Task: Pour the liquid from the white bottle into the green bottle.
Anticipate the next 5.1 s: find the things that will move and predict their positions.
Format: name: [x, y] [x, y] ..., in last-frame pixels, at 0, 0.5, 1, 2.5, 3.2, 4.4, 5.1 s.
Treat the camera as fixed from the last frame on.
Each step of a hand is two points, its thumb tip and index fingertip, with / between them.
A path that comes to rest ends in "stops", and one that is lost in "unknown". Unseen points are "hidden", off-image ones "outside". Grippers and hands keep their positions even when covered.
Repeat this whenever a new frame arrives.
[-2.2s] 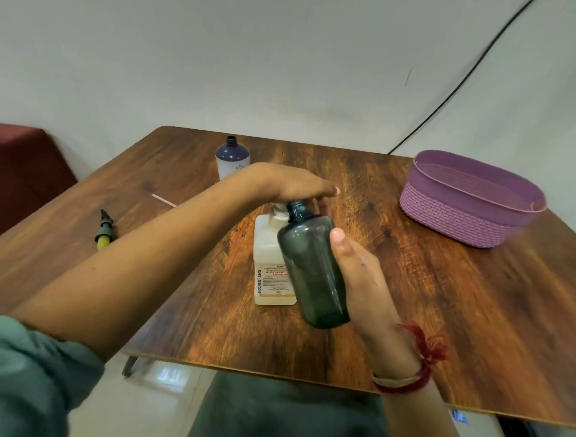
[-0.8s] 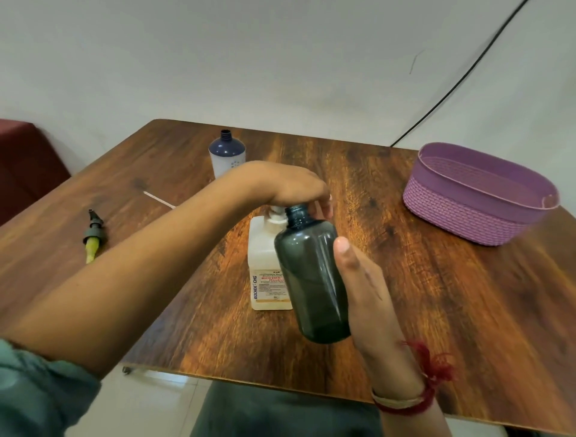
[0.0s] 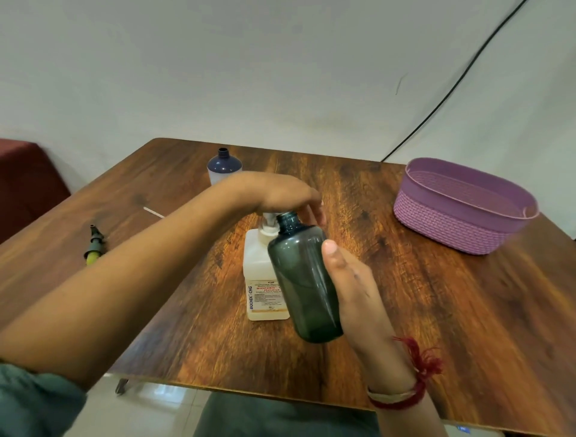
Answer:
left hand: [322, 199]/[323, 225] [319, 202]/[320, 224] [319, 208]/[320, 231] [330, 204]/[316, 229] [332, 209]/[315, 238] [324, 206]/[314, 231] [326, 195]/[316, 230]
right hand: [324, 243]/[296, 253] [321, 244]/[293, 255] [321, 241]/[294, 252] [321, 244]/[292, 257] [325, 247]/[298, 262] stops

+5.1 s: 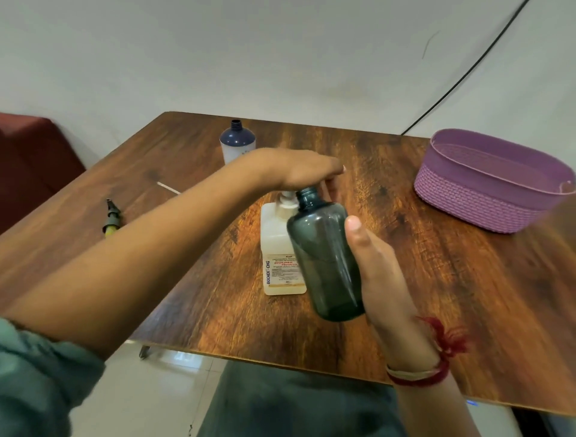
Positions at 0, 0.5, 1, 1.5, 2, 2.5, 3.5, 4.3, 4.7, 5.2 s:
left hand: [348, 164]/[336, 203] [348, 176]/[334, 207] [347, 162]/[337, 198] [357, 153]/[341, 193] [360, 163]/[344, 201] [361, 172]/[337, 205] [360, 175]/[340, 206] [352, 174]/[339, 203] [347, 178]/[334, 203] [360, 166]/[343, 199]

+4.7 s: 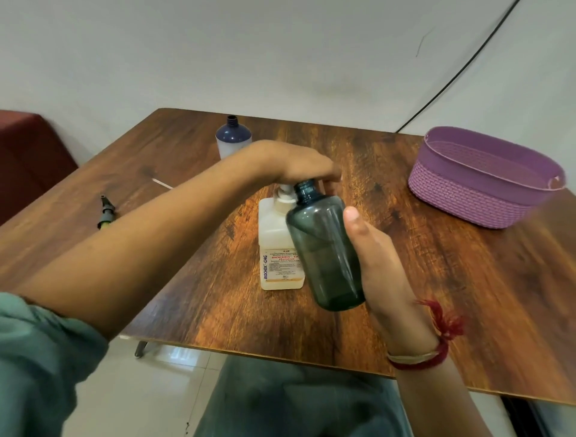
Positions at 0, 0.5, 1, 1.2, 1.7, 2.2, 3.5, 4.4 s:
dark green translucent bottle: [325, 250] [326, 249] [327, 245] [322, 252] [322, 249] [326, 251] [322, 244] [357, 259]
left hand: [343, 175]/[330, 200] [355, 163]/[339, 196] [357, 159]/[344, 186] [343, 177]/[337, 204] [337, 181]/[327, 203] [343, 172]/[330, 200] [340, 138]/[338, 174] [330, 96]/[341, 129]
right hand: [347, 212]/[315, 229] [346, 211]/[312, 226] [350, 209]/[316, 226] [344, 212]/[314, 232] [345, 215]/[310, 229] [352, 215]/[314, 226] [344, 211]/[311, 221] [388, 255]/[357, 221]

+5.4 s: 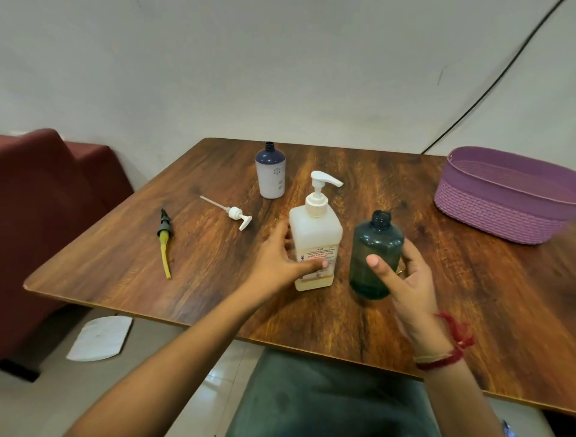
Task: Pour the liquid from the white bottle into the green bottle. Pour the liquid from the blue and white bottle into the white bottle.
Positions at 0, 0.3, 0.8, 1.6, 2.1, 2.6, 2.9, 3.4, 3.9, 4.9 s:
dark green translucent bottle: [375, 257] [383, 255] [396, 249] [429, 219] [429, 217] [424, 216] stops
white rectangular pump bottle: [315, 241] [330, 228] [365, 209] [375, 201] [375, 201] [373, 200] [373, 200] [373, 200] [374, 200] [367, 232]
blue and white bottle: [271, 172] [271, 172] [271, 172] [271, 172] [271, 172] [271, 172] [271, 172] [265, 163] [271, 170] [322, 231]
left hand: [325, 260]/[304, 216] [340, 243]/[317, 206] [372, 225]/[349, 194] [379, 221]/[358, 190] [377, 220]/[358, 191] [339, 219]/[322, 196] [295, 209]/[280, 190] [289, 166]/[244, 151] [288, 175]/[267, 154] [329, 253]/[314, 206]
right hand: [362, 264]/[379, 229] [366, 261]/[389, 230] [375, 251]/[410, 228] [409, 216]/[447, 205] [418, 214]/[464, 197] [358, 203]/[403, 173] [350, 197]/[406, 173] [356, 203]/[396, 180] [357, 203]/[397, 181] [340, 236]/[385, 205]

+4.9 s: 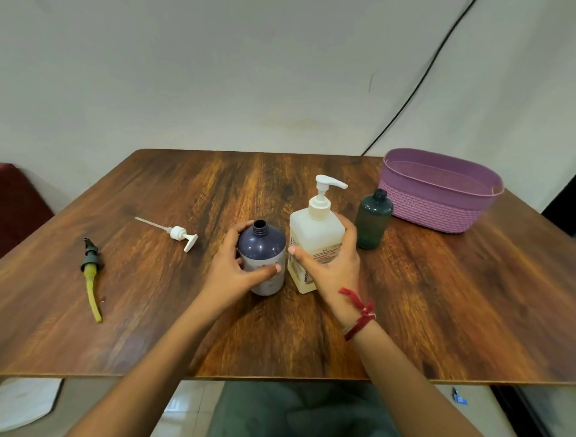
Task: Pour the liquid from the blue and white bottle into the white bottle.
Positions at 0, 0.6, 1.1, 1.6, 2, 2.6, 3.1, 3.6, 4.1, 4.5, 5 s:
blue and white bottle: [263, 259] [265, 267] [259, 268] [257, 249] [264, 247] [275, 247] [274, 242] [277, 238] stops
left hand: [280, 270]/[260, 221] [281, 278]/[260, 228] [275, 279]/[252, 230] [289, 259]/[243, 210] [292, 256]/[259, 205] [304, 252]/[274, 205] [303, 248]/[270, 201] [304, 246]/[277, 196] [307, 245]/[281, 201] [305, 241]/[283, 202] [304, 239]/[283, 202]
right hand: [290, 250]/[331, 213] [307, 227]/[311, 180] [301, 211]/[306, 195] [334, 210]/[341, 165] [294, 153]/[287, 168] [275, 168]/[271, 189] [294, 183]/[273, 189] [292, 182]/[274, 192] [296, 181]/[275, 186] stops

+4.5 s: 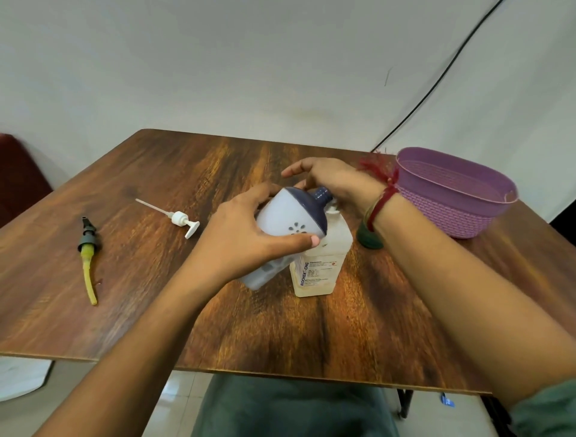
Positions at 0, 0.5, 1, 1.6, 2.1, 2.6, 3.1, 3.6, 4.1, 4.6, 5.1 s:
blue and white bottle: [284, 233] [283, 231] [283, 224] [282, 230] [281, 225] [279, 224] [279, 229] [280, 220] [279, 227] [279, 225] [280, 220]
left hand: [317, 238]/[294, 195] [316, 235]/[294, 194] [315, 227]/[291, 186] [314, 231]/[296, 192] [312, 227]/[294, 190] [314, 225]/[295, 190] [313, 227]/[294, 194] [312, 220]/[294, 186] [311, 227]/[294, 194] [310, 224]/[294, 192] [311, 221]/[296, 189]

